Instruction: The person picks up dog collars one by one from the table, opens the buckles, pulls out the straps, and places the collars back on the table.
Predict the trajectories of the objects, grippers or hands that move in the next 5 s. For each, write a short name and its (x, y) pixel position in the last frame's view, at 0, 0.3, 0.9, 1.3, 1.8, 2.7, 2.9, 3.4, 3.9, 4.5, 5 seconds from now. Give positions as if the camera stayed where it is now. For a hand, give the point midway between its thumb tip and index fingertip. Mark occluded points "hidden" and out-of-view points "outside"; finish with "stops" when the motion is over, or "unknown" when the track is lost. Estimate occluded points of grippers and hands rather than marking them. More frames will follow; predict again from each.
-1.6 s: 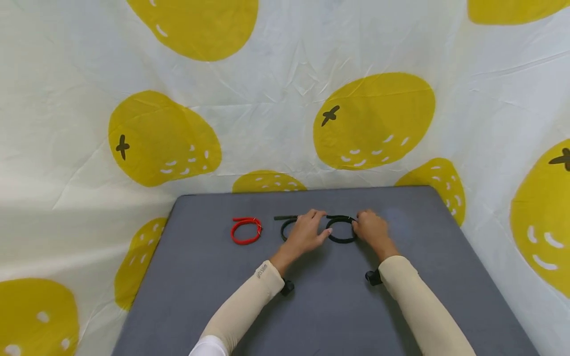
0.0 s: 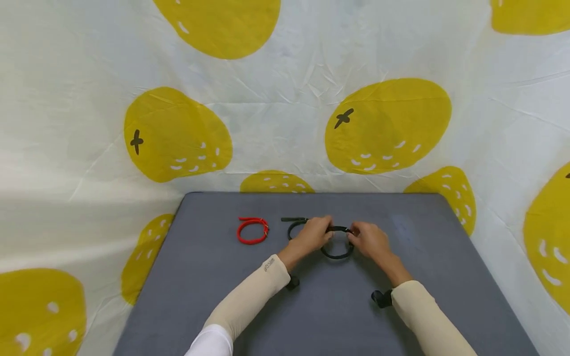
black dog collar: (337, 242) (327, 239) (307, 261) (302, 272) (299, 279) (300, 277) (302, 277) (301, 281) (300, 282) stops
left hand: (340, 232) (333, 232) (308, 256) (303, 272) (311, 280) (310, 276) (308, 275) (310, 277) (309, 277) (304, 276) (305, 275)
right hand: (356, 236) (348, 235) (332, 259) (325, 273) (316, 282) (317, 279) (319, 277) (317, 280) (317, 280) (317, 274) (312, 275)

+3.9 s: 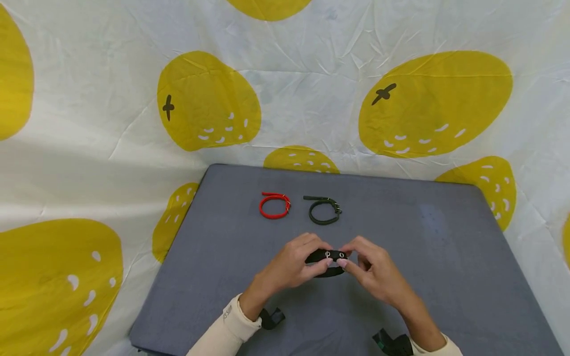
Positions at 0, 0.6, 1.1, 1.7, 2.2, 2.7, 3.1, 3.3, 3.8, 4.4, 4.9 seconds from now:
right hand: (345, 262) (346, 256) (340, 257) (345, 252) stops

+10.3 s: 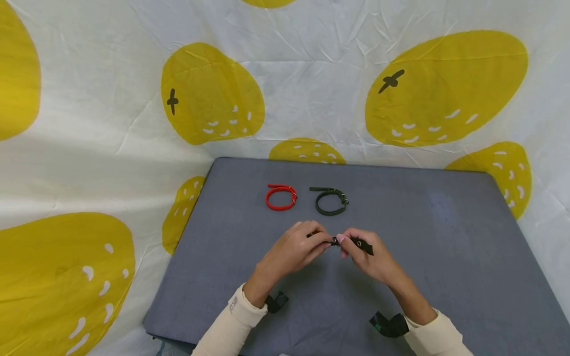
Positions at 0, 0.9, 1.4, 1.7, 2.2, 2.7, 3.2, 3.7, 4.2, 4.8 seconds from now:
black dog collar: (334, 241) (324, 240) (317, 243) (318, 244) (319, 245) (319, 244) (319, 247) stops
left hand: (336, 246) (333, 247) (327, 242) stops

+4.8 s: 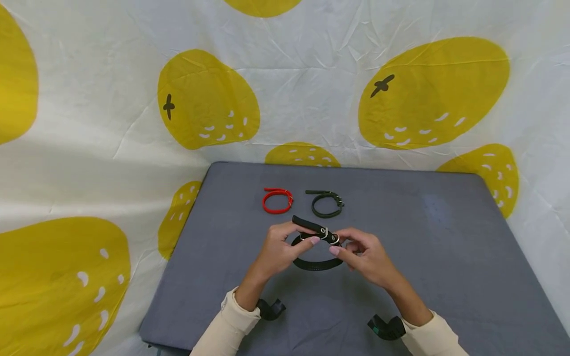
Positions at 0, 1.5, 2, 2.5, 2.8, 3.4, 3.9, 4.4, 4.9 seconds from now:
black dog collar: (317, 247) (325, 251) (328, 257) (325, 257) (325, 256) (324, 258) (328, 262) stops
left hand: (324, 239) (326, 233) (332, 250) (328, 253) (325, 252) (331, 257) (335, 261) (332, 255) (337, 259)
right hand: (339, 248) (342, 249) (339, 254) (341, 255) (345, 254) (341, 259) stops

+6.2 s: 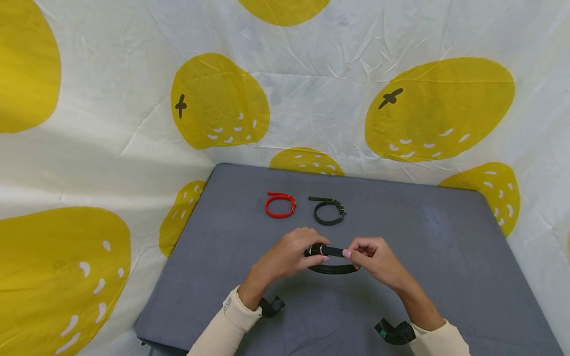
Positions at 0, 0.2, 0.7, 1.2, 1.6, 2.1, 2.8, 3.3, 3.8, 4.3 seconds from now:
black dog collar: (332, 260) (334, 260) (338, 265) (343, 258) (347, 250) (344, 250) (335, 268) (339, 258) (333, 287) (328, 297)
left hand: (334, 256) (332, 253) (329, 252) (323, 246) (318, 241) (305, 237) (275, 237) (265, 250) (265, 269) (256, 285)
right hand: (354, 258) (358, 258) (370, 252) (383, 240) (391, 233) (389, 233) (404, 240) (419, 257) (418, 299) (414, 307)

